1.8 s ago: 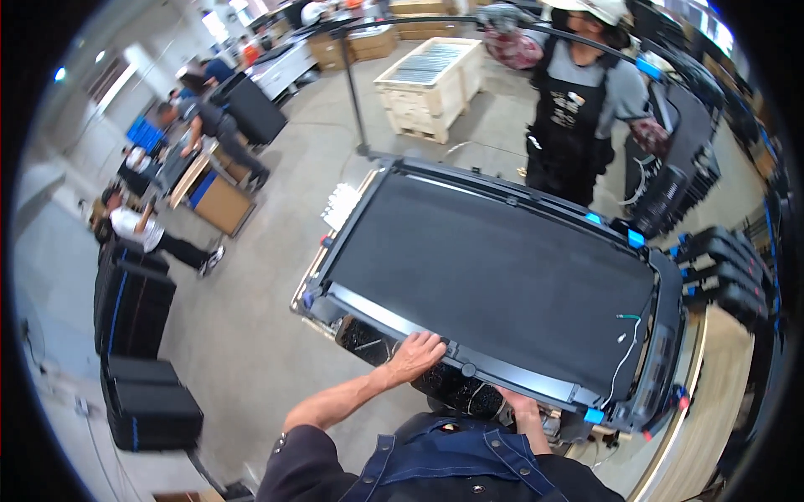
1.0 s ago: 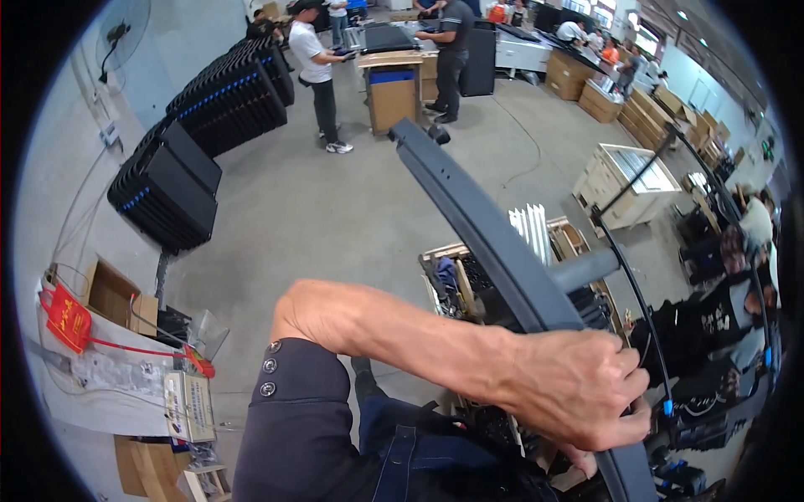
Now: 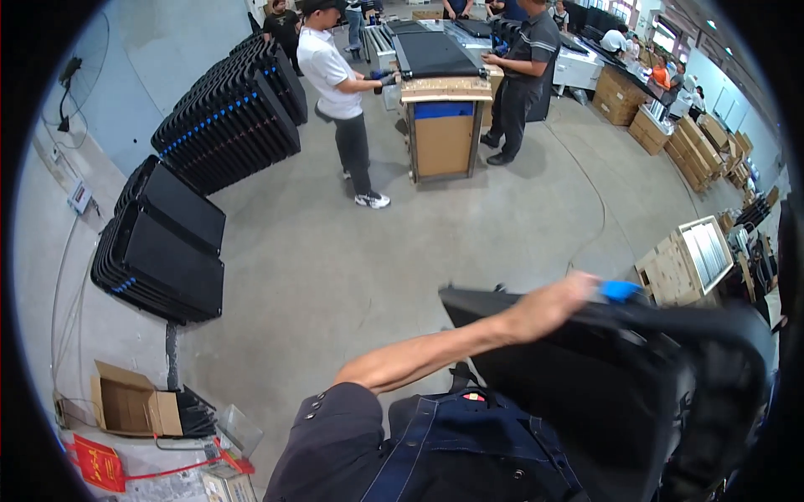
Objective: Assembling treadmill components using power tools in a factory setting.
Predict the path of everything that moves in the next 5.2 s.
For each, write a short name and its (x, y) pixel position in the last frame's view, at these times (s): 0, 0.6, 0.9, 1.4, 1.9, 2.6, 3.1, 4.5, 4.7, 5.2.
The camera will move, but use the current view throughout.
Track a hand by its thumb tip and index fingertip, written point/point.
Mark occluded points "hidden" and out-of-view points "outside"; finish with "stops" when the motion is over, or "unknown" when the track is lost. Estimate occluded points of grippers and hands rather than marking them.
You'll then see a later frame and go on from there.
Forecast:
assembled black treadmill: (603, 376) (491, 212) (450, 174) (465, 116) (454, 103) (469, 168) stops
left hand: (581, 298)/(595, 284) (412, 194)/(421, 198) (388, 153)/(398, 162) (400, 122)/(408, 124) (401, 114)/(406, 119) (424, 288)/(419, 293) (512, 365)/(498, 373) outside outside outside
right hand: (532, 315)/(523, 305) (520, 162)/(517, 161) (518, 160)/(516, 162) (517, 127)/(510, 129) (510, 234)/(509, 242) (380, 348)/(377, 349) (357, 410)/(356, 406) outside outside outside

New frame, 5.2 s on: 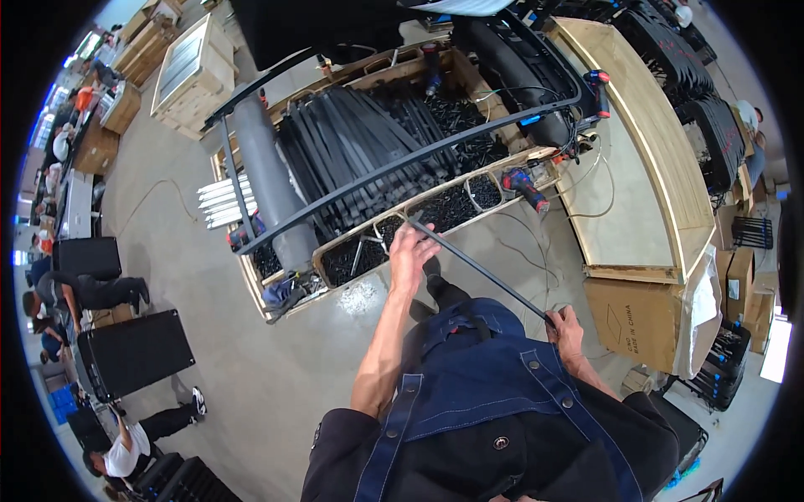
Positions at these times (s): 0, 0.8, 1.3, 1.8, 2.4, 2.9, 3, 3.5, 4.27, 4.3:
black support bar: (484, 272) (452, 307) (463, 308) (470, 299) (471, 241) (428, 131) (413, 119) (374, 95) (378, 107) (378, 106)
treadmill deck board with belt: (339, 25) (339, 25) (339, 25) (339, 25) (339, 25) (339, 25) (339, 25) (329, 120) (360, 88) (360, 88)
left hand: (406, 226)/(416, 221) (359, 297)/(347, 275) (366, 314)/(356, 304) (368, 308)/(358, 289) (361, 211)/(387, 218) (324, 137)/(330, 144) (284, 111)/(299, 109) (243, 63)/(266, 59) (278, 86)/(288, 87) (280, 86)/(290, 88)
right hand: (550, 326)/(548, 314) (570, 303)/(567, 292) (586, 285)/(586, 274) (601, 266)/(601, 258) (555, 272)/(553, 254) (465, 189)/(459, 190) (430, 164)/(425, 160) (368, 113)/(369, 101) (379, 123)/(376, 110) (380, 123)/(377, 110)

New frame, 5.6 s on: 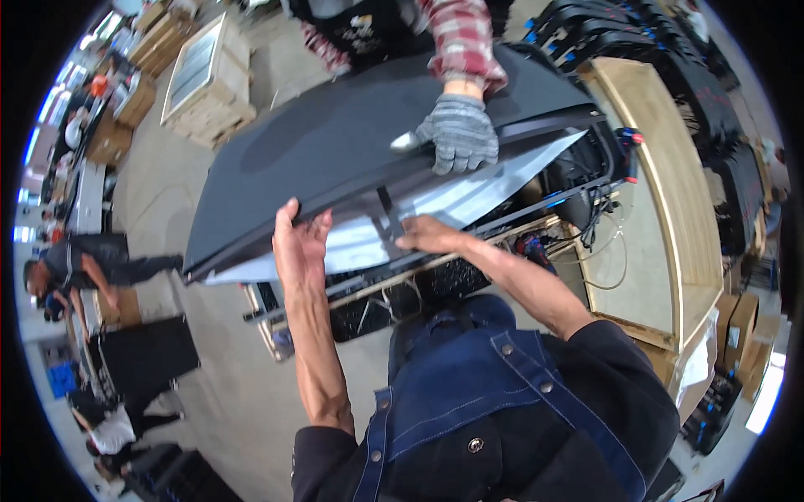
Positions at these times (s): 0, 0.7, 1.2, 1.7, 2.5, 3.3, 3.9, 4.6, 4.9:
treadmill deck board with belt: (383, 163) (374, 147) (369, 161) (372, 168) (389, 167) (381, 167) (384, 176) stops
pneumatic screwdriver with air hose: hidden hidden hidden hidden hidden (619, 200) (607, 209) (680, 258) (600, 276)
left hand: (288, 201)/(299, 198) (296, 218)/(302, 215) (298, 253)/(306, 252) (293, 280)/(302, 276) (295, 287)/(314, 274) (276, 307)/(302, 294) (399, 355)/(398, 364) (366, 302)/(359, 302) (367, 304)/(362, 305)
right hand: (393, 244)/(388, 229) (557, 146)/(555, 134) (568, 143)/(571, 156) (564, 162)/(574, 167) (570, 196)/(580, 185) (607, 201)/(606, 201) (602, 209)/(604, 208) (698, 247)/(679, 232) (624, 247)/(606, 242)

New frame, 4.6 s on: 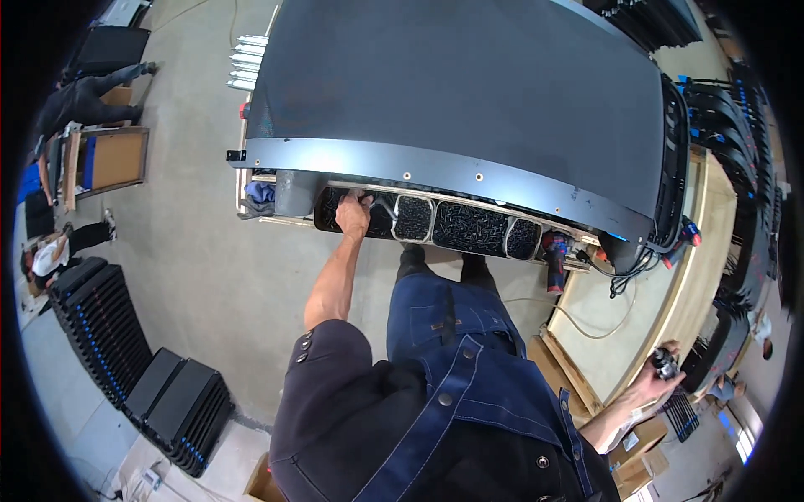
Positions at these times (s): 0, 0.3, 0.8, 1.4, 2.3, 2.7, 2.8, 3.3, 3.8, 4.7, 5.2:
pneumatic screwdriver with air hose: (663, 364) (614, 334) (608, 286) (639, 272) (605, 250) (579, 201) (569, 182) (539, 194) (533, 184) stops
small black screw: hidden hidden (439, 229) (533, 254) (512, 241) (481, 177) (479, 175) hidden hidden hidden hidden
metal hex wrench: (383, 210) (383, 210) (383, 210) (383, 210) (383, 210) (383, 210) (383, 210) (383, 210) (383, 210) (375, 285) (414, 305)
left hand: (367, 197)/(360, 193) (366, 200)/(360, 198) (427, 227)/(436, 221) (524, 258)/(527, 244) (511, 242)/(510, 234) (475, 169)/(494, 174) (472, 176)/(494, 187) (399, 169)/(409, 178) (400, 176)/(410, 176) (380, 267)/(383, 248) (402, 266)/(407, 270)
right hand: (682, 369)/(677, 344) (650, 328)/(640, 310) (624, 269)/(625, 238) (650, 252)/(649, 226) (620, 232)/(621, 207) (541, 180)/(566, 145) (516, 169)/(537, 133) (483, 197)/(480, 167) (490, 180)/(519, 119) (422, 228)/(420, 223) (425, 246)/(418, 237)

